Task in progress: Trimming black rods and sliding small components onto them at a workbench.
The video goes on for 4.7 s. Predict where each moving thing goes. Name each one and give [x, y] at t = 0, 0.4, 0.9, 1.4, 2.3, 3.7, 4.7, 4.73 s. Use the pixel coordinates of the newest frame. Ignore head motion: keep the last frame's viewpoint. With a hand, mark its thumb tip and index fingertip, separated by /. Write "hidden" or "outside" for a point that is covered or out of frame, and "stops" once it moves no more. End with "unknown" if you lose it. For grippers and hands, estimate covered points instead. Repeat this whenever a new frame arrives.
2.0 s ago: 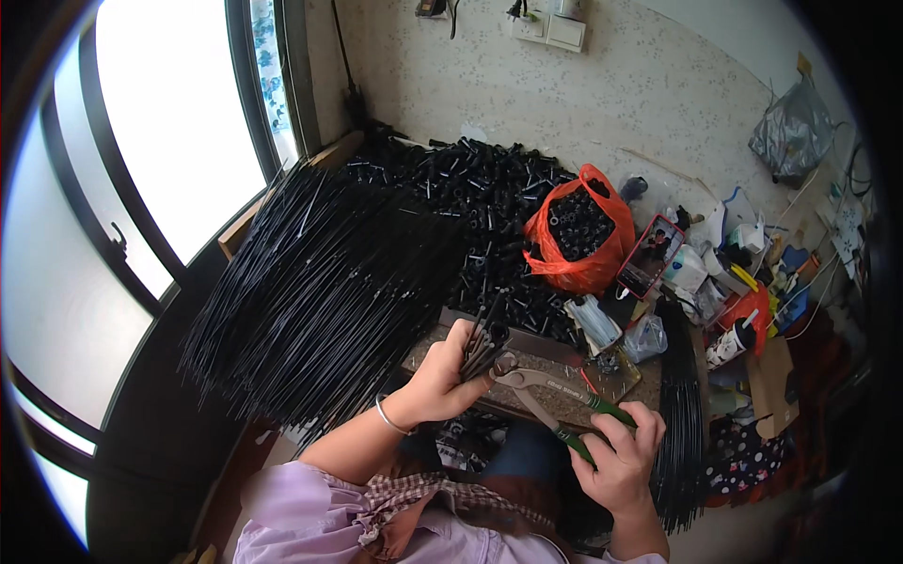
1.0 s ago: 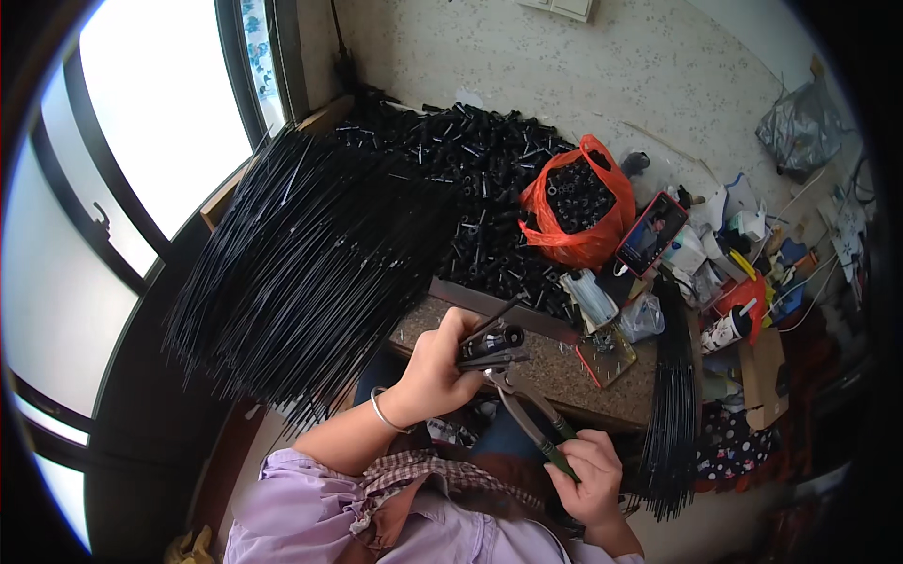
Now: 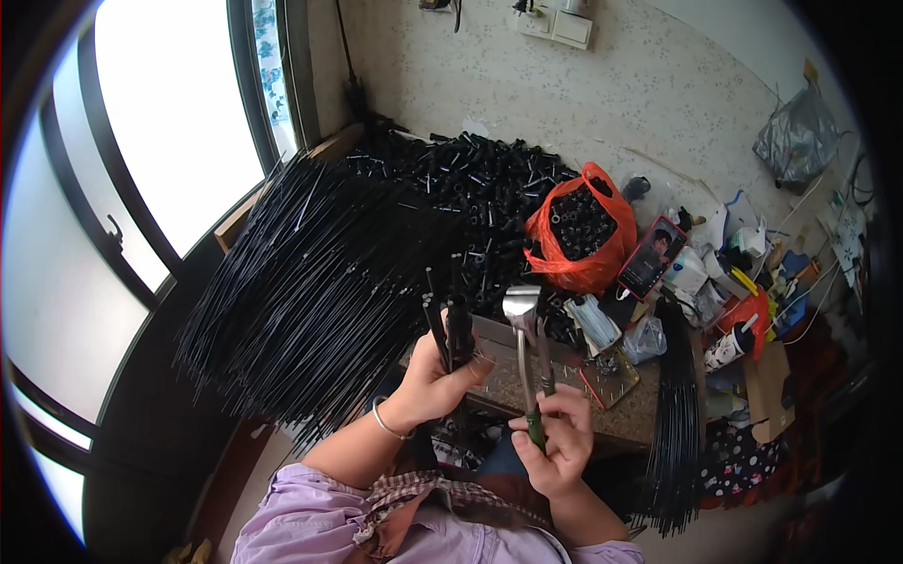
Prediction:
green-handled pliers: [533, 364] [551, 398] [532, 400] [516, 445] [526, 424] [516, 432] [548, 396] [542, 396]
bundle of black umbrella ribs: [451, 338] [446, 340] [447, 342] [468, 353] [477, 342] [464, 361] [436, 357] [438, 356]
left hand: [490, 364]/[474, 356] [490, 408]/[469, 307] [493, 410]/[474, 327] [495, 431]/[496, 346] [507, 420]/[502, 349] [515, 396]/[500, 364] [458, 406]/[459, 381] [458, 403]/[460, 380]
right hand: [516, 440]/[519, 432] [575, 451]/[584, 444] [561, 451]/[566, 432] [545, 474]/[519, 479] [538, 452]/[544, 433] [504, 461]/[509, 454] [567, 448]/[574, 439] [571, 445]/[576, 436]

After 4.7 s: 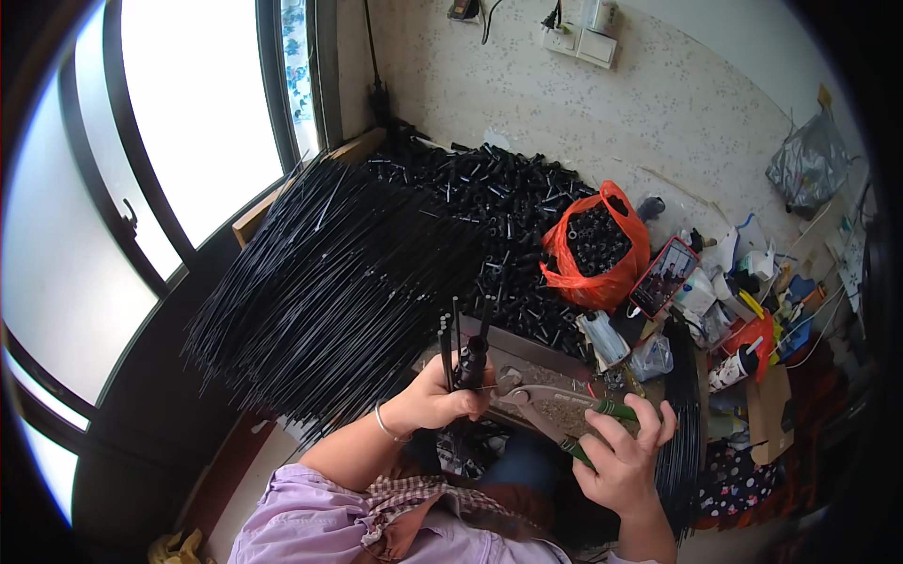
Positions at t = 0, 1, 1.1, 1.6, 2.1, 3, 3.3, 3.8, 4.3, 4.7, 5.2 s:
green-handled pliers: [559, 409] [506, 450] [509, 442] [522, 440] [525, 432] [603, 373] [596, 379] [591, 379] [655, 367] [680, 423] [653, 410]
bundle of black umbrella ribs: [464, 364] [463, 350] [485, 349] [497, 359] [499, 356] [490, 372] [492, 367] [492, 375] [566, 404] [565, 458] [541, 414]
left hand: [482, 410]/[483, 388] [498, 367]/[495, 358] [514, 377]/[505, 370] [528, 432]/[521, 359] [534, 410]/[514, 373] [534, 407]/[527, 360] [532, 401]/[525, 360] [534, 411]/[527, 377] [588, 435]/[593, 379] [582, 482]/[595, 396] [572, 451]/[572, 393]
right hand: [582, 458]/[589, 450] [532, 473]/[540, 445] [532, 468]/[541, 439] [510, 486]/[508, 467] [524, 470]/[511, 432] [613, 392]/[622, 383] [611, 394]/[615, 384] [613, 391]/[615, 384] [604, 392]/[612, 388] [601, 407]/[623, 406] [561, 431]/[584, 419]

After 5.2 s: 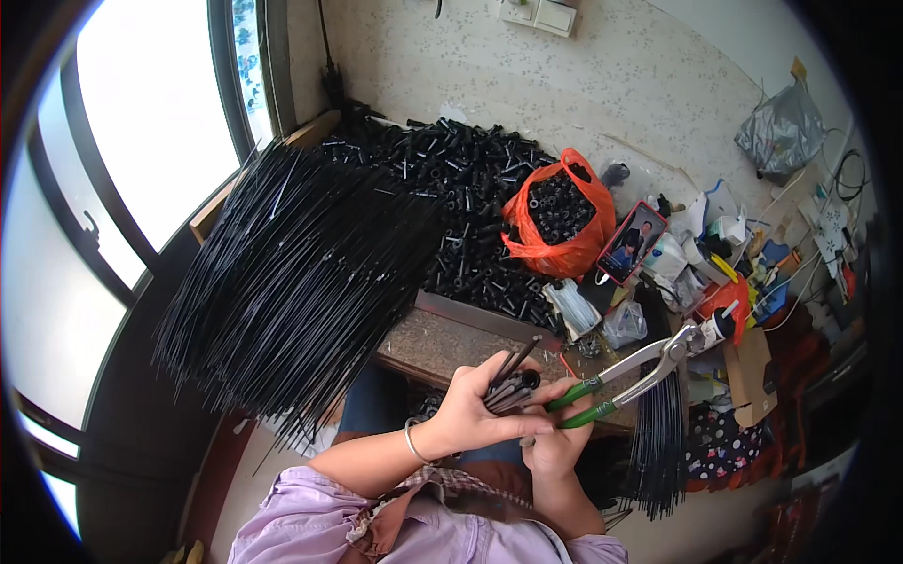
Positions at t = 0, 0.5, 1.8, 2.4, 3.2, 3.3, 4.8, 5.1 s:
green-handled pliers: [628, 378] [625, 396] [507, 420] [526, 385] [555, 371] stops
bundle of black umbrella ribs: [509, 389] [515, 392] [466, 352] [461, 339] [502, 394] [544, 413] [543, 378] [538, 382]
left hand: [546, 426]/[539, 365] [542, 434]/[531, 365] [501, 383]/[482, 359] [501, 369]/[486, 326] [346, 333]/[366, 346] [408, 372]/[428, 375] [551, 228]/[559, 220] [547, 222]/[548, 218]
right hand: [533, 406]/[555, 391] [523, 408]/[549, 392] [508, 453]/[508, 423] [532, 419]/[533, 415] [668, 427]/[664, 375] [727, 433]/[720, 389] [590, 349]/[585, 339] [588, 342]/[583, 336]

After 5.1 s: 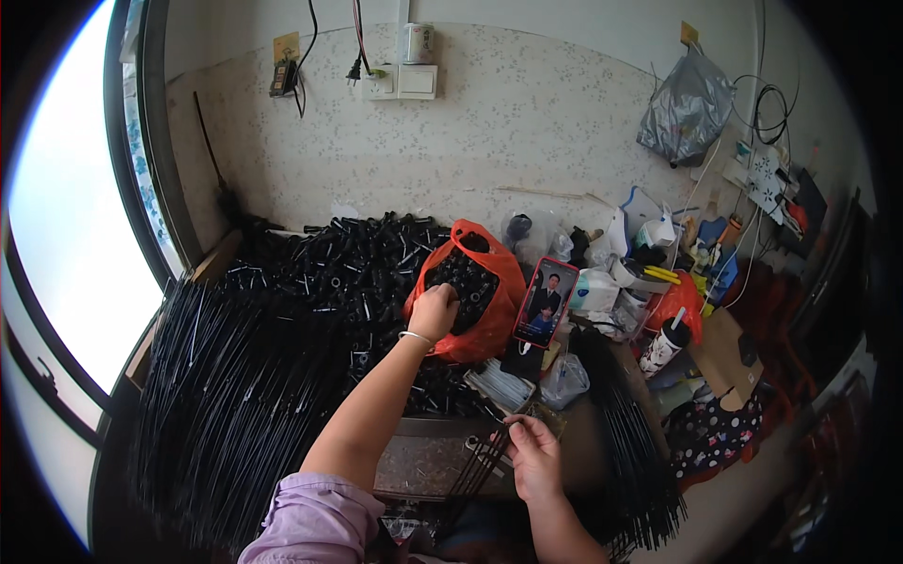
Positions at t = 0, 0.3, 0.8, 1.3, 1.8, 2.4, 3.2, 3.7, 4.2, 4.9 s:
green-handled pliers: [492, 458] [492, 458] [492, 458] [492, 458] [492, 458] [492, 458] [497, 461] [459, 484] [426, 534] [435, 523]
bundle of black umbrella ribs: [473, 479] [454, 498] [398, 543] [412, 531] [420, 534] [424, 534] [354, 508] [361, 486] [346, 510] [367, 493]
small black plastic cap: hidden [460, 411] [417, 506] [435, 504] [456, 483] [428, 527] [353, 500] hidden hidden [362, 481]
left hand: [453, 306]/[453, 302] [444, 398]/[456, 393] [395, 505]/[406, 495] [416, 508]/[419, 498] [447, 504]/[437, 487] [411, 540]/[448, 521] [386, 515]/[386, 509] [351, 457]/[396, 448] [332, 485]/[384, 473] [398, 490]/[402, 474]
right hand: [515, 428]/[510, 422] [507, 447]/[502, 442] [433, 514]/[436, 496] [445, 515]/[433, 494] [463, 490]/[461, 467] [426, 537]/[442, 463] [500, 504]/[503, 485] [482, 539]/[483, 531] [479, 561]/outside outside/[440, 543]

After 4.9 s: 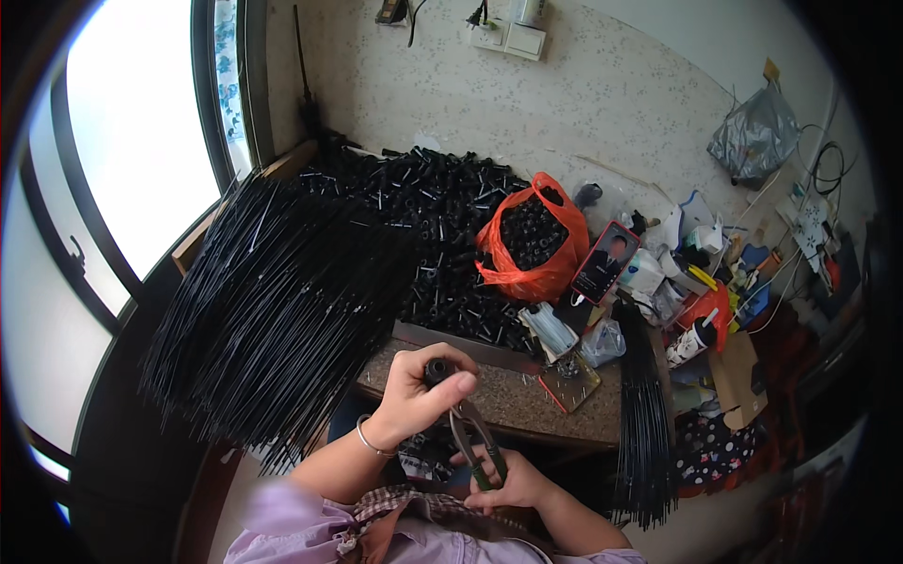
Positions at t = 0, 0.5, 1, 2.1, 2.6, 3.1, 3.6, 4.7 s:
green-handled pliers: [476, 440] [488, 441] [489, 447] [538, 369] [595, 331] [593, 376] [594, 419] [487, 438]
bundle of black umbrella ribs: [440, 384] [444, 386] [440, 390] [454, 389] [466, 416] [495, 418] [485, 422] [436, 391]
small black plastic cap: [437, 371] [446, 375] [440, 378] [454, 382] [467, 410] [498, 410] [489, 413] [432, 382]
left hand: [477, 381]/[475, 371] [492, 426]/[478, 380] [486, 412]/[470, 385] [499, 406]/[490, 374] [503, 435]/[500, 410] [537, 436]/[528, 378] [526, 433]/[506, 369] [479, 396]/[466, 377]
right hand: [477, 488]/[476, 462] [493, 491]/[485, 473] [496, 478]/[473, 445] [564, 379]/[565, 371] [581, 360]/[590, 357] [521, 419]/[535, 402] [501, 420]/[524, 410] [494, 471]/[490, 440]

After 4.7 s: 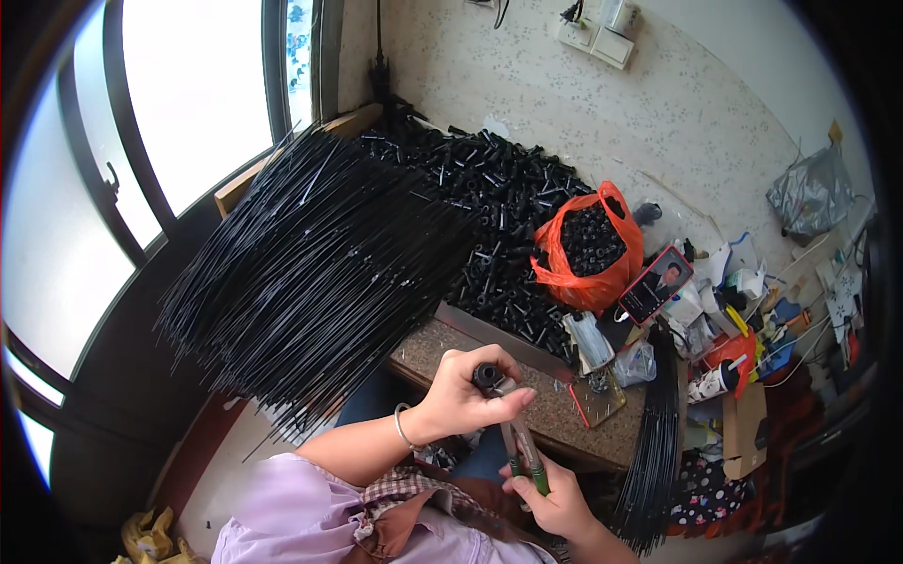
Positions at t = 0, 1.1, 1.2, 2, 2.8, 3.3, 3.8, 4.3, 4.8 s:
green-handled pliers: [519, 440] [539, 397] [536, 393] [552, 404] stops
bundle of black umbrella ribs: [487, 385] [475, 375] [468, 375] [535, 357] hidden hidden hidden hidden hidden
small black plastic cap: [485, 375] [476, 366] [470, 366] hidden hidden hidden hidden hidden hidden
bundle of black umbrella ribs: hidden hidden hidden hidden hidden hidden hidden [268, 206] [409, 94]
left hand: [531, 398]/[519, 376] [519, 376]/[519, 345] [515, 376]/[517, 349] [461, 276]/[480, 194] [469, 344]/[474, 343] [382, 316]/[381, 312] [267, 233]/[263, 223] [273, 229]/[268, 225] [416, 113]/[395, 125]
right hand: [518, 474]/[520, 442] [537, 430]/[545, 421] [538, 428]/[548, 419] [572, 456]/[607, 420] [594, 395]/[619, 375] [577, 396]/[594, 370] [591, 400]/[608, 379] [551, 411]/[556, 400] [544, 416]/[545, 399]

